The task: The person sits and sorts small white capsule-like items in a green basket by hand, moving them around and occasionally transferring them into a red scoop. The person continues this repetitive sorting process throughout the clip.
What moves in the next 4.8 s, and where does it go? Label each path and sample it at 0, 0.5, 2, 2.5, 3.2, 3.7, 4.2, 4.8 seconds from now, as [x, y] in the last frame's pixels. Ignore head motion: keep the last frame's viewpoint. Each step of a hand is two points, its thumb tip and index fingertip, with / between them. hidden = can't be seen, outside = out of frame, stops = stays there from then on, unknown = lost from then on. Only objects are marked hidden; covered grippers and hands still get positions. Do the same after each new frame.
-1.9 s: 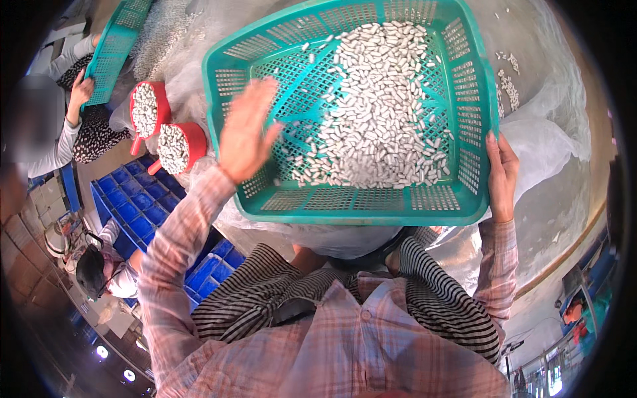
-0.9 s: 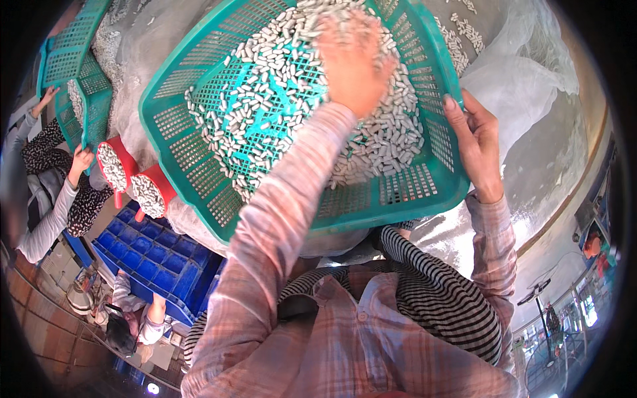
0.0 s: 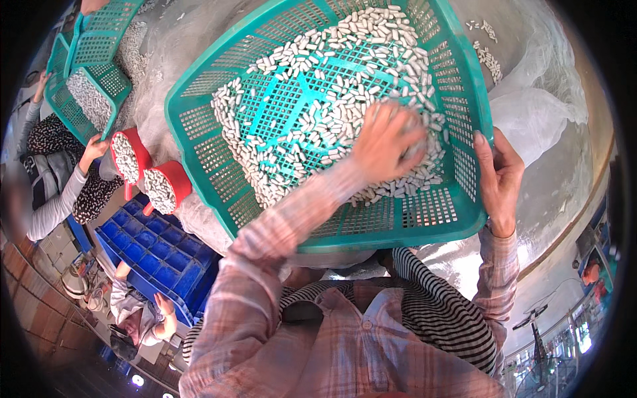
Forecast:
green perforated plastic basket: [330, 111] [320, 120] [332, 124] [333, 131] [327, 132] [332, 131] [334, 130] [341, 124]
batch of small white capsules: [336, 111] [321, 116] [323, 124] [317, 130] [315, 133] [316, 136] [316, 138] [325, 121]
left hand: [417, 150]/[425, 136] [395, 71]/[386, 36] [437, 141]/[447, 104] [296, 94]/[280, 66] [271, 91]/[253, 72] [313, 110]/[316, 103] [464, 28]/[470, 9] [344, 175]/[366, 155]
right hand: [477, 135]/[471, 125] [468, 138]/[462, 128] [485, 142]/[477, 135] [487, 140]/[478, 136] [483, 142]/[474, 136] [489, 143]/[482, 134] [478, 144]/[470, 141] [476, 149]/[469, 144]

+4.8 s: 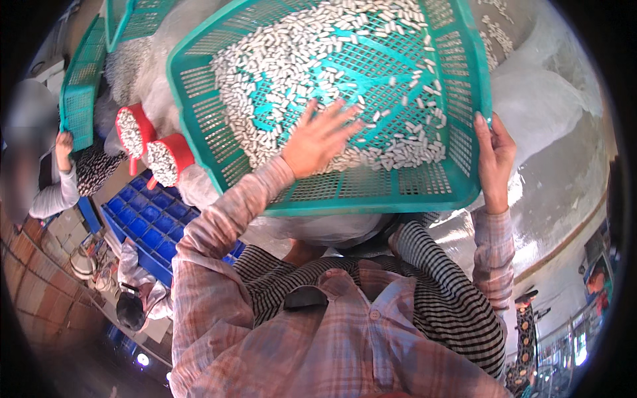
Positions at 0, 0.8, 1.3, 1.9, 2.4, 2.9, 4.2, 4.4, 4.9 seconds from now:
batch of small white capsules: [318, 88] [329, 95] [327, 94] [334, 100] [336, 100] stops
left hand: [340, 144]/[361, 123] [328, 138]/[342, 110] [410, 156]/[426, 129] [258, 79]/[263, 66] [267, 77]/[260, 79] [233, 66]/[235, 60] [274, 48]/[266, 56] [277, 53]/[267, 55] outside

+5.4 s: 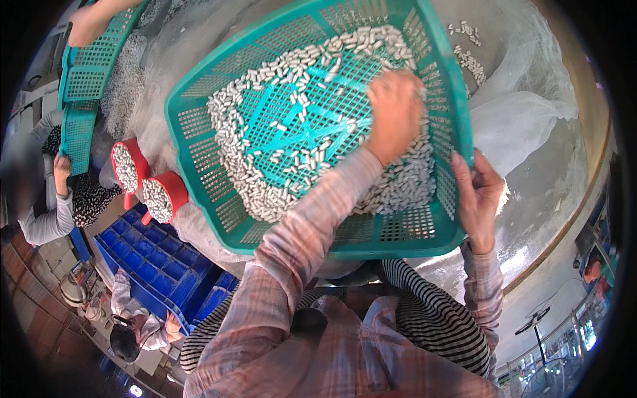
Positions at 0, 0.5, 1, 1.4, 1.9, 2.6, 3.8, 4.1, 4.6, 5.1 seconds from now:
green perforated plastic basket: [320, 124] [326, 123] [299, 140] [298, 135] [285, 147] [277, 147] [270, 152] [272, 156] [272, 155] [276, 153]
batch of small white capsules: [326, 134] [324, 131] [302, 141] [302, 141] [322, 131] [310, 132] [275, 156] stops
left hand: [419, 108]/[418, 83] [282, 199]/[299, 175] [225, 215]/[226, 204] [215, 204]/[192, 178] [207, 208]/[185, 179] [209, 202]/[180, 169] [203, 199]/[173, 168] [202, 202]/[173, 172] [202, 200]/[173, 170] [206, 198]/[177, 168]
right hand: [455, 159]/[450, 150] [458, 139]/[455, 134] [438, 151]/[433, 130] [377, 191]/[369, 177] [347, 100]/[354, 66] [313, 100]/[310, 69] [229, 164]/[230, 159] [472, 41]/[489, 36] [259, 173]/[255, 163] [262, 164]/[258, 160]

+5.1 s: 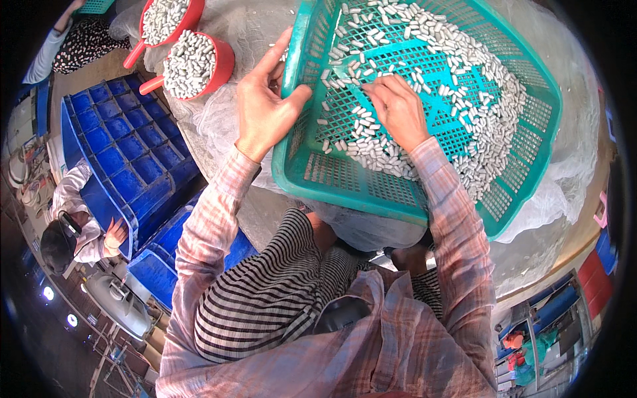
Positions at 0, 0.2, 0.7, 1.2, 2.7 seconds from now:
green perforated plastic basket: [413, 98] [412, 94] [422, 97] [426, 103] [417, 97]
right hand: [370, 94]/[368, 88] [373, 93]/[372, 88] [389, 106]/[388, 98] [580, 158]/[587, 156] [575, 147]/[580, 146]

